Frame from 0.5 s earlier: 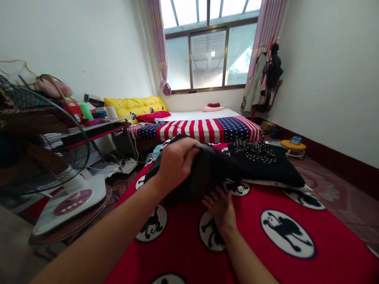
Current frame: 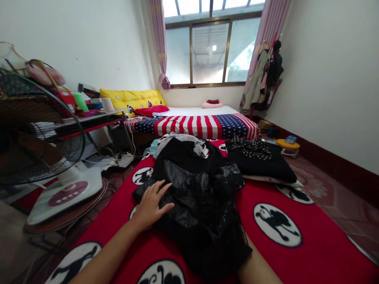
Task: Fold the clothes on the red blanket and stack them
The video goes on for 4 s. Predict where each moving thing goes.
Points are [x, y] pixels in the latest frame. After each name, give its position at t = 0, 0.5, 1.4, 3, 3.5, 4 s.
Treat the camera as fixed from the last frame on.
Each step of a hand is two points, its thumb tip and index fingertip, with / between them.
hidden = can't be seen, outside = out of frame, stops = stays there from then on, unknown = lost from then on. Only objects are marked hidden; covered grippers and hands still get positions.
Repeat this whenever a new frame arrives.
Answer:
black long-sleeved top with shiny panels: [192, 201] [185, 218] [191, 224] [152, 234] [147, 246] [179, 234]
left hand: [173, 204]/[174, 189] [147, 235]/[142, 234] [178, 212]/[180, 203] [120, 214]/[131, 206] unknown

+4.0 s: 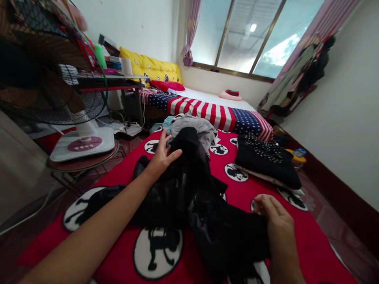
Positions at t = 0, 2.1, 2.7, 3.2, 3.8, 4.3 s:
black long-sleeved top with shiny panels: [187, 201] [201, 175] [197, 172] [194, 187] [172, 215] [175, 206]
left hand: [180, 151]/[169, 132] [163, 143]/[170, 135] [185, 198]/[190, 177] [157, 203]/[160, 202] [194, 190]/[198, 177] [179, 166]/[171, 158]
right hand: [260, 197]/[257, 204] [256, 154]/[255, 150] [235, 190]/[245, 181] [257, 221]/[258, 200] [273, 136]/[267, 135] [223, 183]/[228, 180]

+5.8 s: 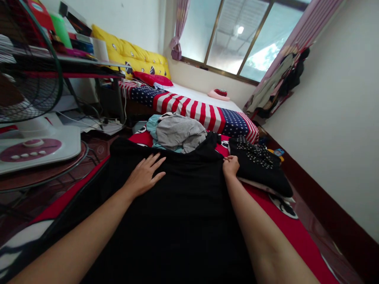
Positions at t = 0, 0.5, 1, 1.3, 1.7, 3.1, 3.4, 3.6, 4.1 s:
black long-sleeved top with shiny panels: [166, 217] [171, 219] [160, 225] [164, 222] [160, 224] [168, 216] [158, 216] [159, 212] [158, 211]
left hand: [165, 173]/[166, 158] [165, 173]/[164, 159] [126, 186]/[130, 172] [118, 158]/[113, 158] [125, 147]/[124, 139] [167, 166]/[166, 154] [170, 174]/[167, 157] [169, 174]/[167, 157] [166, 180]/[164, 164]

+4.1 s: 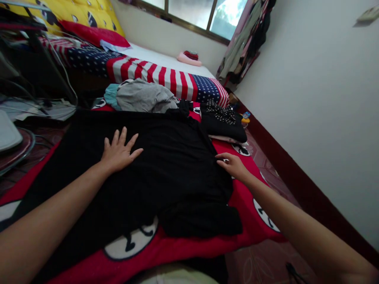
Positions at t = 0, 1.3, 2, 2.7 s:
black long-sleeved top with shiny panels: [139, 174] [145, 171] [146, 170] [141, 174]
right hand: [217, 162]/[214, 158] [219, 165]/[220, 161] [194, 181]/[195, 183] [201, 163]/[200, 154]

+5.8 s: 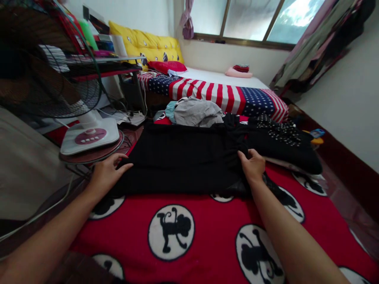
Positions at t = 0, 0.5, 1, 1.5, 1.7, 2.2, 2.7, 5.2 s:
black long-sleeved top with shiny panels: [184, 162] [190, 161] [186, 158] [182, 159] [180, 159] [183, 161] [192, 163] [174, 164]
left hand: [133, 162]/[127, 157] [118, 182]/[116, 166] [192, 191]/[197, 172] [182, 200]/[191, 180] [178, 195]/[193, 186] [174, 190]/[175, 179] [148, 185]/[147, 164] [196, 154]/[190, 140]
right hand: [239, 151]/[243, 153] [262, 188]/[268, 181] [213, 182]/[213, 163] [253, 199]/[261, 181] [253, 200]/[260, 179] [236, 190]/[231, 181] [209, 194]/[213, 172] [280, 92]/[283, 85]

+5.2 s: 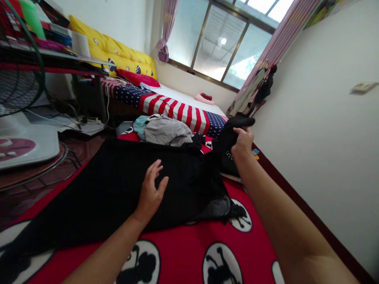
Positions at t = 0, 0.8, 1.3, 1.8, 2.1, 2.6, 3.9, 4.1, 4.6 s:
black long-sleeved top with shiny panels: [139, 188] [148, 188] [148, 186] [153, 187] [151, 188] [151, 189] [148, 184] stops
left hand: [166, 177]/[161, 162] [132, 201]/[139, 194] unknown
right hand: [232, 127]/[234, 122] [206, 182]/[206, 175] [216, 180]/[217, 181] [216, 198]/[212, 200] [195, 182]/[195, 177] [201, 188]/[202, 188] [224, 199]/[219, 188] [220, 195]/[215, 188] [223, 195]/[221, 196]

